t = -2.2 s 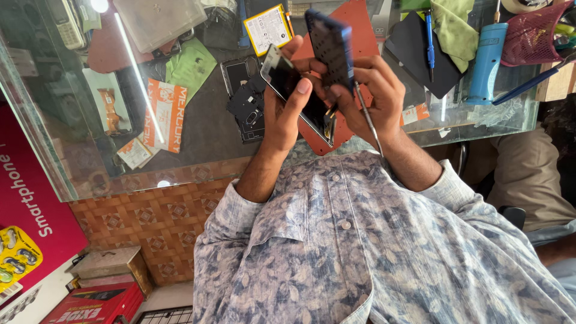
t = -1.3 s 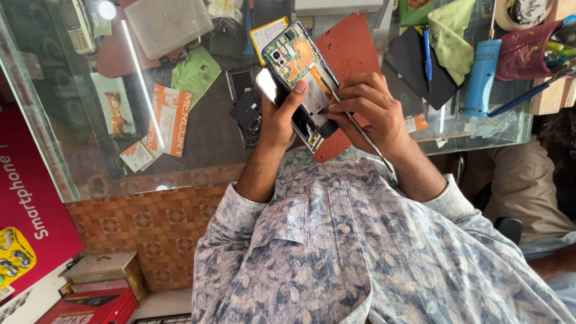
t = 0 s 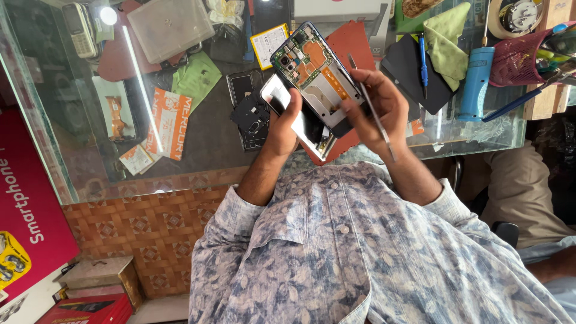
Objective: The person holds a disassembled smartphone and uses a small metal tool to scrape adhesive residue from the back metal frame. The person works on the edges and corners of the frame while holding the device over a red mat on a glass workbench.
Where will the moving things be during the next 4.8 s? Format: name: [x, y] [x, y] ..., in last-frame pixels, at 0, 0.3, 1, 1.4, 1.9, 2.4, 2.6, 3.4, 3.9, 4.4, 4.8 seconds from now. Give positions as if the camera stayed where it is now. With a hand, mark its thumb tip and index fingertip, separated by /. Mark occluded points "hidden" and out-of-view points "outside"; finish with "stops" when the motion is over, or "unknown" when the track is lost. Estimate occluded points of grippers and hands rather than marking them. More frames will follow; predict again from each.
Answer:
blue smartphone frame with circuit board: [317, 79] [322, 90] [353, 67] [352, 69] [357, 75] [327, 89] [325, 90] [310, 101] [306, 102] [309, 106] [312, 102]
phone display panel: [297, 119] [298, 122] [253, 103] [276, 99] [218, 97] stops
long metal tweezers: [373, 109] [390, 114] [400, 102] [401, 103] [392, 106] [350, 163] [347, 156] [380, 60] [387, 59] stops
small grimy bottle with nozzle: [419, 6] [419, 6] [419, 6] [419, 6] [419, 6] [419, 6] [419, 6] [419, 6] [419, 6] [386, 51] [362, 86]
left hand: [293, 92]/[306, 76] [265, 88]/[313, 66] [210, 73]/[254, 56] [231, 65]/[280, 47] [201, 71]/[194, 58] [220, 78]/[209, 78] [301, 92]/[298, 79] [307, 79]/[303, 56] [306, 80]/[303, 60] [306, 84]/[299, 69] [309, 77]/[303, 68]
right hand: [345, 104]/[354, 79] [356, 95]/[347, 83] [380, 86]/[381, 67] [380, 84]/[379, 67] [373, 91]/[383, 81] [336, 128]/[326, 121] [337, 128]/[326, 118] [360, 126]/[382, 87] [433, 47]/[471, 14] [383, 74]/[387, 49] [355, 97]/[363, 72]

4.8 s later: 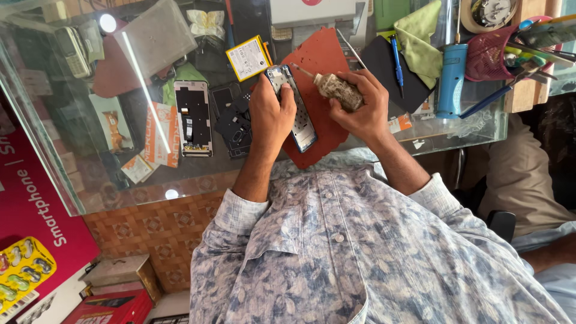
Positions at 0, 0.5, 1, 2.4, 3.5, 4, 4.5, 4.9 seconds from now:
blue smartphone frame with circuit board: [292, 108] [293, 109] [290, 105] [284, 92] [299, 112] [299, 108] [281, 118] [284, 121]
small grimy bottle with nozzle: [338, 90] [336, 89] [356, 132] [364, 145] hidden hidden hidden hidden
left hand: [287, 83]/[280, 74] [288, 84]/[282, 72] [286, 82]/[278, 65] [274, 79]/[265, 60] [300, 87]/[296, 74] [290, 81]/[293, 72] [279, 91]/[314, 87] [285, 96]/[316, 92]
right hand: [335, 100]/[341, 74] [333, 101]/[339, 75] [354, 142]/[358, 118] [359, 154]/[364, 130] unknown

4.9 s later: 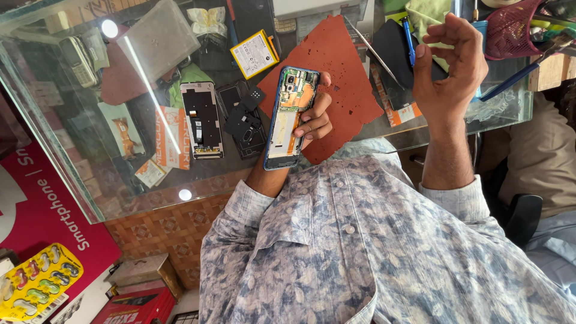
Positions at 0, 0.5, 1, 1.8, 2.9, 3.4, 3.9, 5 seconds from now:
blue smartphone frame with circuit board: [292, 117] [295, 121] [299, 121] [302, 99] [308, 103] [307, 101] [306, 102] [309, 107]
left hand: [291, 91]/[324, 85] [294, 86]/[325, 79] [304, 81]/[331, 80] [307, 72]/[299, 68] [306, 77]/[299, 74] [303, 77]/[298, 76] [304, 77]/[297, 76] [304, 82]/[299, 74]
right hand: [425, 43]/[446, 23] [418, 48]/[439, 27] [414, 49]/[433, 29] [419, 55]/[437, 33] [540, 32]/[546, 27] [556, 4]/outside [562, 23]/[572, 15] [349, 82]/[352, 75]

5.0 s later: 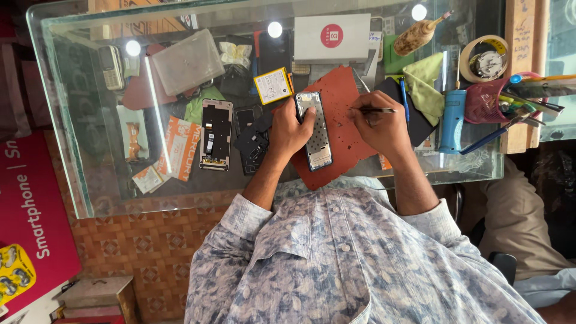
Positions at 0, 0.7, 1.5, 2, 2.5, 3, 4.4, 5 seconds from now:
small dark metal scraper tool: [374, 110] [349, 102] [349, 104] [347, 105] [346, 110] [352, 130] [362, 163] [360, 156]
left hand: [312, 108]/[309, 101] [314, 105]/[308, 101] [314, 104]/[309, 102] [315, 103]/[310, 101] [315, 103]/[312, 102] [317, 102]/[311, 107] [312, 109]/[303, 76] [314, 110]/[305, 75]
right hand: [352, 113]/[355, 107] [330, 97]/[333, 95] [329, 96]/[332, 96] [327, 95]/[332, 96] [329, 102]/[335, 102] [335, 121]/[339, 121] [342, 151]/[348, 154] [341, 145]/[347, 148]

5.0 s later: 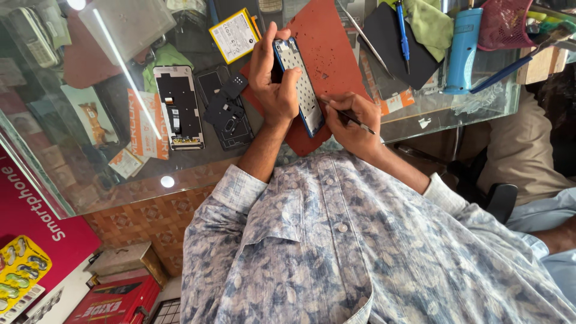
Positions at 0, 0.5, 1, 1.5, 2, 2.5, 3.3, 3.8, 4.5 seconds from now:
small dark metal scraper tool: [353, 119] [347, 111] [341, 87] [335, 78] [340, 69] [331, 60] [328, 61] [334, 61] [356, 108]
right hand: [329, 107]/[337, 110] [325, 98]/[334, 100] [324, 84]/[332, 83] [319, 69]/[326, 69] [311, 54]/[318, 53] [306, 48]/[311, 49] [306, 46]/[312, 48] [310, 49]/[317, 49] [331, 98]/[339, 98]

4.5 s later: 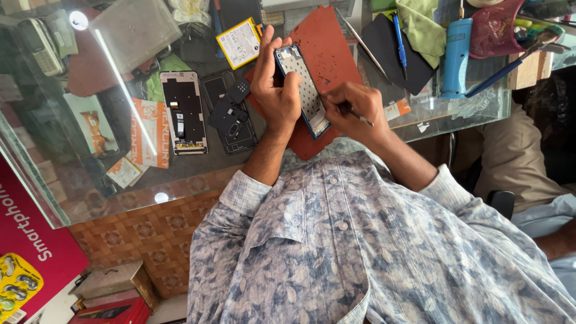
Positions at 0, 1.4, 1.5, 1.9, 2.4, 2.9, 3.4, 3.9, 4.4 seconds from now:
small dark metal scraper tool: [352, 112] [331, 91] [332, 98] [327, 77] [352, 123] [356, 132] [327, 75] [359, 141] [360, 144]
left hand: [289, 72]/[281, 38] [288, 74]/[282, 40] [288, 74]/[281, 40] [289, 73]/[282, 40] [290, 73]/[285, 41] [291, 74]/[286, 41] [290, 74]/[286, 42] [296, 76]/[283, 43] [298, 95]/[265, 50]
right hand: [329, 102]/[336, 102] [314, 83]/[319, 79] [317, 90]/[322, 85] [311, 71]/[314, 65] [330, 108]/[335, 108] [335, 118]/[341, 119] [311, 69]/[315, 63] [340, 131]/[344, 127] [344, 135]/[344, 129]

